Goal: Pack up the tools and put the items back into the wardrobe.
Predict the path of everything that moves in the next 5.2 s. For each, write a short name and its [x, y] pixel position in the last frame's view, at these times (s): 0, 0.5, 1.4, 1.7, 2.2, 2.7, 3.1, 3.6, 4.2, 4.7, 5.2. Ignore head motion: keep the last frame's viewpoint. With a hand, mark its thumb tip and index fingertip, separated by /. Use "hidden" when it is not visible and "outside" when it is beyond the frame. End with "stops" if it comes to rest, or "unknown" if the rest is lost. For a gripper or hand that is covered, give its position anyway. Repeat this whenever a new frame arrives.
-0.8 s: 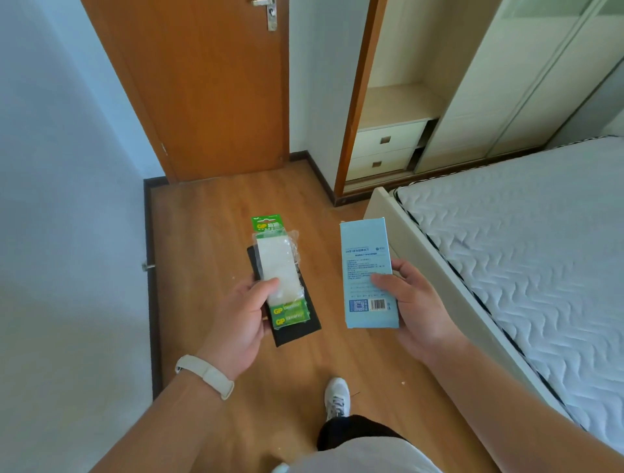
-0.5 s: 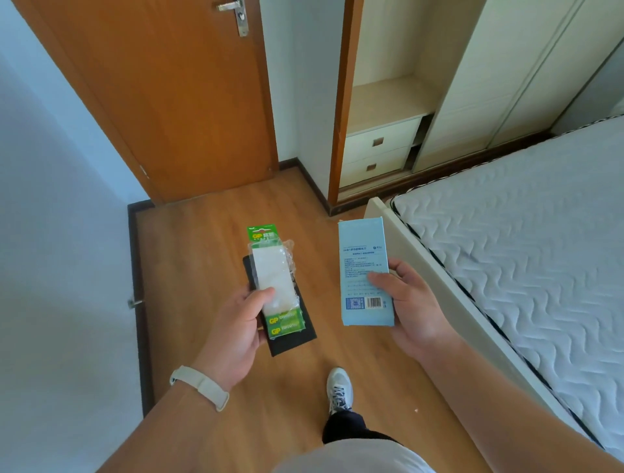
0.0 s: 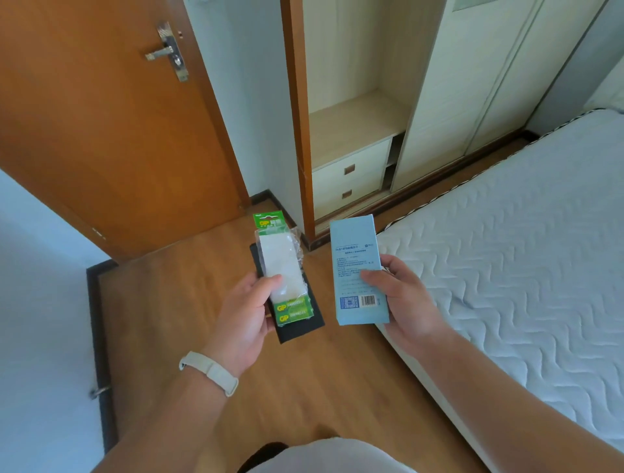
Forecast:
light blue box: [359, 270] [331, 178] [333, 101] [360, 85] [377, 77] [375, 69] [377, 68] [386, 59] [379, 76] [363, 113] [358, 126]
green GP battery pack: [283, 267] [275, 183] [296, 108] [326, 89] [349, 76] [351, 77] [351, 81] [356, 72] [351, 86] [342, 119] [337, 134]
flat black case: [287, 291] [274, 194] [292, 114] [323, 93] [345, 81] [346, 82] [348, 85] [358, 74] [356, 87] [345, 121] [339, 136]
left hand: [279, 278]/[286, 268] [270, 184]/[276, 180] [292, 108]/[297, 104] [323, 87]/[327, 86] [345, 75]/[349, 76] [348, 77]/[351, 76] [349, 80]/[351, 79] [357, 71]/[357, 69] [354, 85]/[353, 84] [343, 119]/[342, 119] [338, 134]/[337, 134]
right hand: [359, 275]/[360, 260] [329, 179]/[336, 177] [332, 101]/[338, 104] [360, 86]/[364, 89] [378, 78]/[381, 80] [375, 71]/[379, 72] [377, 70]/[381, 71] [387, 60]/[387, 60] [380, 78]/[378, 79] [364, 115]/[363, 114] [361, 128]/[359, 126]

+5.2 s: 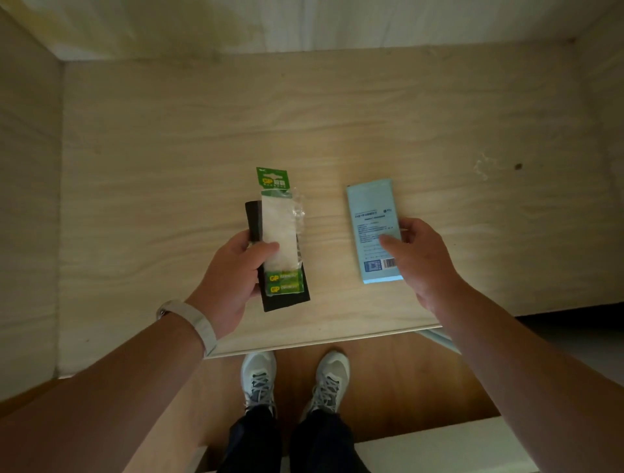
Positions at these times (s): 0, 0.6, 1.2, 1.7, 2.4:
green GP battery pack: [281, 232] [282, 225] [274, 213] [302, 210] [300, 213]
flat black case: [276, 255] [277, 248] [249, 242] [233, 238] [240, 241]
left hand: [274, 249]/[281, 233] [276, 240]/[281, 224] [254, 232]/[256, 220] [232, 230]/[229, 215] [226, 235]/[213, 222]
right hand: [382, 238]/[385, 223] [351, 240]/[364, 226] [267, 267]/[273, 238] [304, 249]/[309, 231] [315, 252]/[324, 238]

